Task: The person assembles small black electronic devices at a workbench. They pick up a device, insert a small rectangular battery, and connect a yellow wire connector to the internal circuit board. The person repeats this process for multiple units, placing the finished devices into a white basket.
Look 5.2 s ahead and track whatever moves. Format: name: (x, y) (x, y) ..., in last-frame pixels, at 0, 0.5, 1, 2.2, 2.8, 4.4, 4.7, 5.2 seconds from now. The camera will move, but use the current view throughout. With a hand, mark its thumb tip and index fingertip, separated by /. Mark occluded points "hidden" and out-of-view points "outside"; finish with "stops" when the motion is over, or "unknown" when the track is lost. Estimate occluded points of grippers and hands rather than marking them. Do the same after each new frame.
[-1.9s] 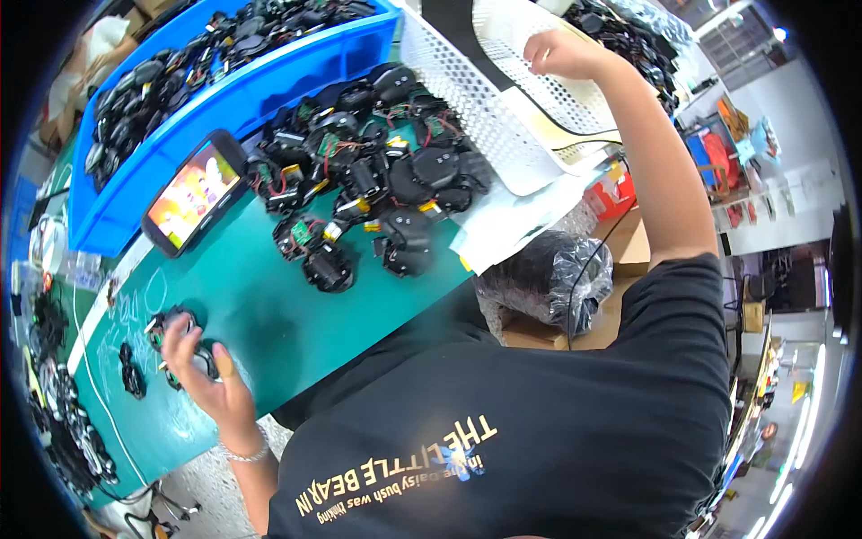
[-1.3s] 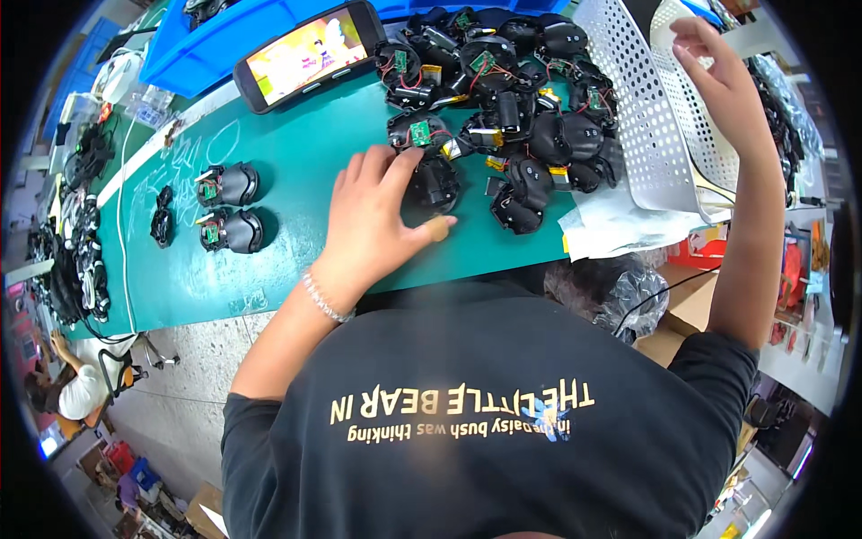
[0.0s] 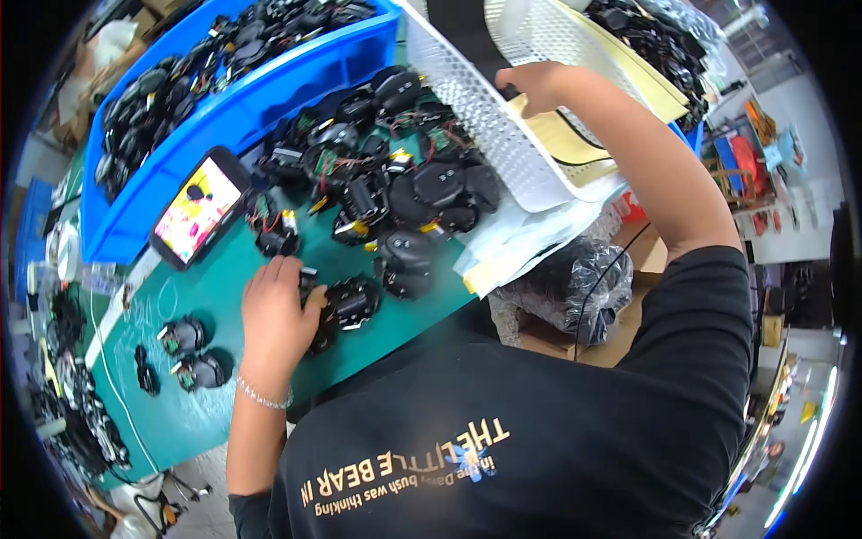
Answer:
black mouse-shaped device with exposed circuit board: (337, 313) (328, 320) (325, 316) (317, 319) (317, 323) (310, 328) (305, 328) (297, 329)
small silver battery with yellow end: (307, 274) (268, 288) (237, 300) (234, 301) (248, 298) (271, 305) stops
black foam tape strip: (509, 92) hidden hidden hidden (345, 246) (287, 295) stops
left hand: (314, 290)/(299, 273) (282, 286)/(284, 285) (247, 284)/(266, 282) (251, 280)/(260, 285) (273, 290)/(270, 284) (299, 313)/(279, 297) (300, 312)/(278, 299) (292, 313)/(284, 299)
right hand: (531, 117)/(506, 88) (489, 103)/(477, 92) (492, 107)/(489, 105) (536, 47)/(528, 40) (356, 251)/(356, 238) (285, 303)/(283, 286) stops

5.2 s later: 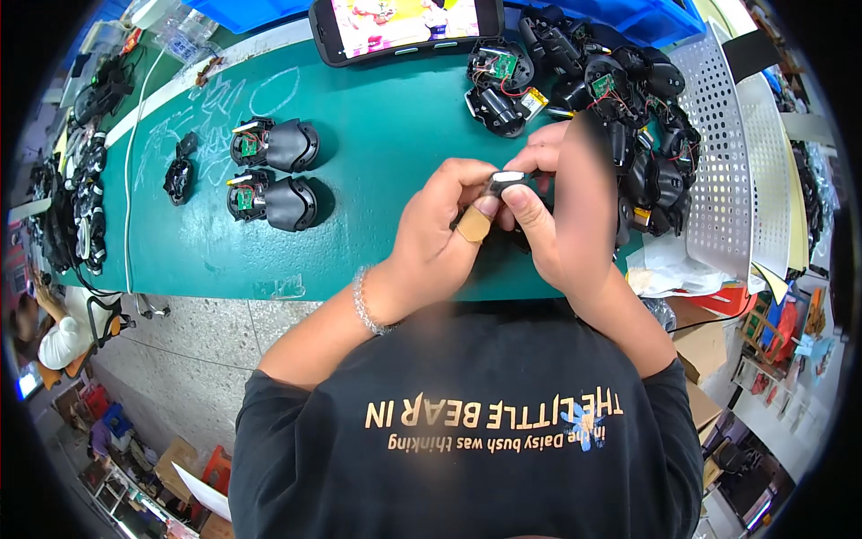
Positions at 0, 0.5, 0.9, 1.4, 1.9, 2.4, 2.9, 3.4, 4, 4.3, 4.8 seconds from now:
black mouse-shaped device with exposed circuit board: (505, 229) (501, 226) (519, 228) (512, 229) (505, 229) (499, 230) (485, 218) (486, 184) (484, 200) (467, 226) (436, 174)
small silver battery with yellow end: (506, 181) (471, 162) (485, 193) (500, 241) (515, 209) (523, 168) (521, 167) (549, 179) (538, 203) (529, 220) (550, 212)
black foam tape strip: (519, 186) (490, 173) (496, 205) (510, 247) (516, 208) hidden hidden hidden hidden hidden hidden
left hand: (497, 204)/(499, 183) (468, 177)/(481, 169) (476, 199)/(493, 199) (492, 236)/(509, 238) (497, 222)/(503, 207) (492, 254)/(475, 173) (464, 213)/(465, 182) (448, 177)/(475, 166) (458, 191)/(481, 190) (443, 217)/(467, 215) (423, 181)/(413, 133)
right hand: (500, 195)/(514, 171) (523, 173)/(530, 165) (523, 189)/(522, 184) (522, 222)/(528, 214) (503, 225)/(531, 204) (525, 174)/(519, 158) (514, 179)/(509, 158) (519, 185)/(537, 163) (511, 208)/(515, 195) (518, 235)/(514, 226) (514, 217)/(533, 205)

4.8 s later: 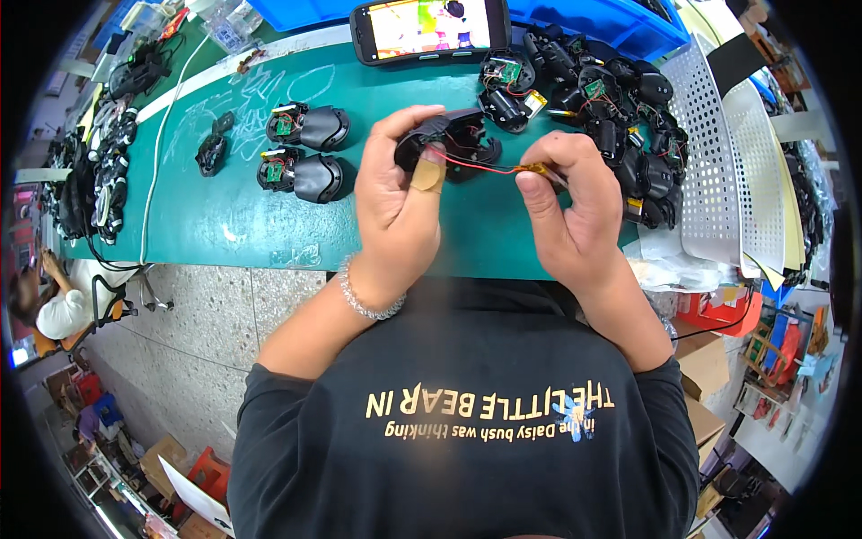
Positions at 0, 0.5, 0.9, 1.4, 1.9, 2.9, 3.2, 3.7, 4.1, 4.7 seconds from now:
black mouse-shaped device with exposed circuit board: (451, 143) (487, 202) (483, 201) (473, 178) (481, 175) (485, 165) (487, 177) (479, 181) (478, 182) (467, 210)
small silver battery with yellow end: (544, 171) (530, 129) (520, 124) (506, 117) (493, 99) (495, 112) (489, 127) (482, 139) (477, 136) (477, 161)
left hand: (440, 148)/(434, 109) (487, 182)/(497, 165) (492, 173)/(501, 154) (473, 156)/(475, 138) (488, 149)/(496, 132) (477, 132)/(477, 107) (477, 139)/(476, 112) (479, 154)/(477, 121) (474, 156)/(479, 127) (468, 173)/(481, 152)
right hand: (514, 174)/(530, 166) (516, 159)/(496, 138) (469, 148)/(483, 139) (506, 123)/(496, 98) (498, 134)/(478, 117) (481, 124)/(499, 101) (490, 133)/(497, 114) (491, 144)/(493, 128) (495, 140)/(499, 128) (494, 156)/(503, 161)

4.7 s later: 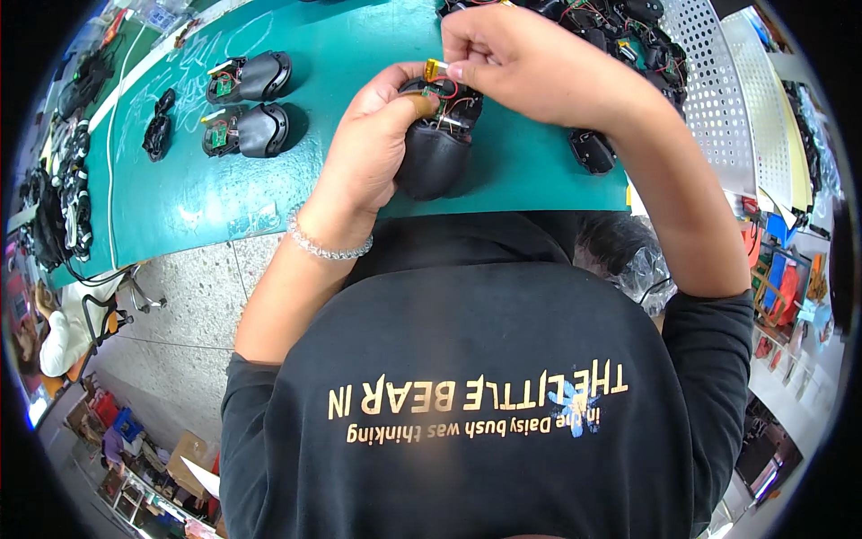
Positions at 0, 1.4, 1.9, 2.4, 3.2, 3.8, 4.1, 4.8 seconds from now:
black mouse-shaped device with exposed circuit board: (438, 136) (422, 143) (358, 138) (384, 117) (371, 89) (287, 73) stops
black mouse-shaped device with exposed circuit board: outside outside outside outside outside outside outside (475, 17)
black mouse-shaped device with fitted battery: (249, 78) (249, 78) (249, 78) (249, 78) (264, 92) (240, 93) (238, 103) (238, 103)
small silver battery with yellow end: (439, 70) (418, 109) (346, 101) (399, 76) (386, 45) (280, 42) stops
small silver battery with yellow end: (507, 12) (507, 12) (507, 12) (507, 12) (507, 12) (507, 12) (491, 4) outside
left hand: (433, 94)/(448, 70) (414, 134)/(409, 103) (333, 122)/(320, 91) (290, 119)/(254, 81) (282, 109)/(265, 76) (321, 93)/(310, 62) (496, 24)/outside outside
right hand: (461, 65)/(474, 70) (438, 104)/(446, 130) (393, 111)/(399, 63) (367, 88)/(368, 77) (351, 61)/(356, 44) (378, 50)/outside (704, 42)/(713, 18) (721, 105)/(720, 86)

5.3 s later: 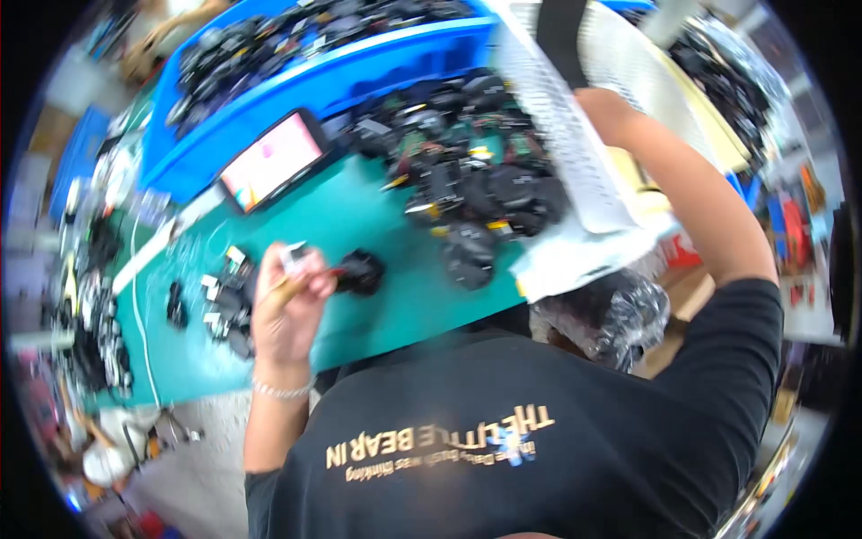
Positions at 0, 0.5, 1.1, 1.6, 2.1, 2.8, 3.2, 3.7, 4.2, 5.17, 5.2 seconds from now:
black mouse-shaped device with exposed circuit board: (354, 274) (362, 269) (362, 273) (350, 294) (347, 297) (340, 296) (336, 292) (313, 276) hidden hidden hidden
small silver battery with yellow end: (295, 256) (302, 265) (304, 270) (291, 275) (289, 290) (293, 298) (294, 299) (295, 310) (300, 304) (302, 378) (302, 378)
black foam tape strip: hidden hidden (600, 23) (313, 227) (306, 283) (308, 299) (309, 298) (310, 304) (314, 303) (307, 389) (307, 390)
left hand: (298, 277)/(291, 247) (305, 274)/(301, 275) (311, 275)/(299, 278) (300, 277)/(291, 282) (298, 296)/(287, 281) (308, 308)/(283, 288) (310, 311)/(285, 293) (314, 322)/(285, 307) (306, 320)/(295, 296) (294, 369)/(314, 352) (296, 372)/(315, 353)
right hand: (584, 120)/(573, 111) (601, 94)/(598, 89) (619, 16)/(597, 9) (328, 239)/(312, 220) (312, 282)/(311, 269) (309, 300)/(312, 286) (312, 297)/(314, 285) (303, 315)/(304, 292) (307, 314)/(304, 294) (302, 386)/(289, 354) (302, 390)/(285, 356)

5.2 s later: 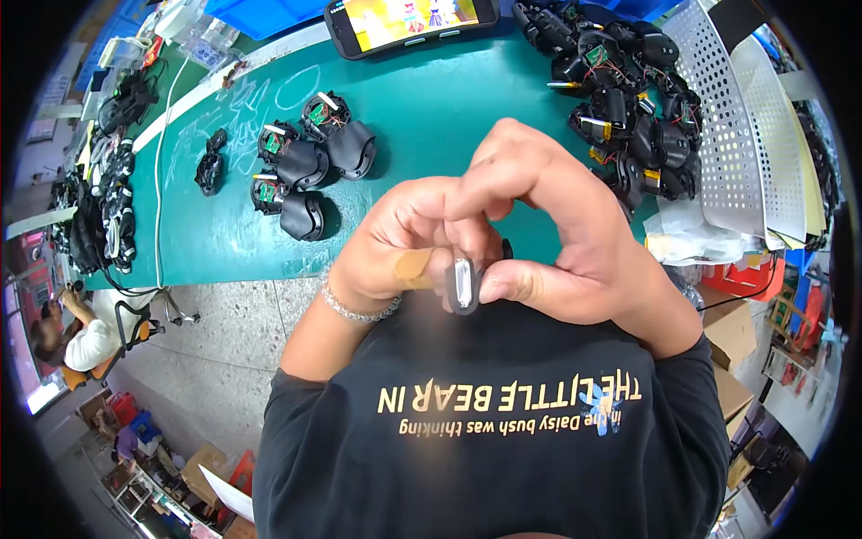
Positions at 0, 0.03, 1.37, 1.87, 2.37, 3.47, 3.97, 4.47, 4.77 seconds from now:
black mouse-shaped device with exposed circuit board: hidden hidden (437, 214) (467, 185) (499, 177) (475, 182) (511, 173) (488, 147) (483, 125)
small silver battery with yellow end: (462, 283) (462, 284) (434, 108) (528, 140) (569, 135) (522, 83) (511, 123) (551, 92) (567, 104)
black foam tape strip: (465, 302) (464, 303) (440, 106) (515, 126) (570, 147) hidden hidden hidden hidden
left hand: (448, 267)/(468, 247) (449, 271)/(469, 249) (428, 125)/(422, 124) (431, 242)/(427, 233) unknown
right hand: (470, 297)/(458, 240) (470, 303)/(452, 242) (611, 326)/(582, 300) (522, 149)/(522, 132) (586, 114)/(563, 132) (528, 98)/(511, 75) (509, 130)/(496, 118) (505, 110)/(526, 84) (512, 104)/(546, 83)

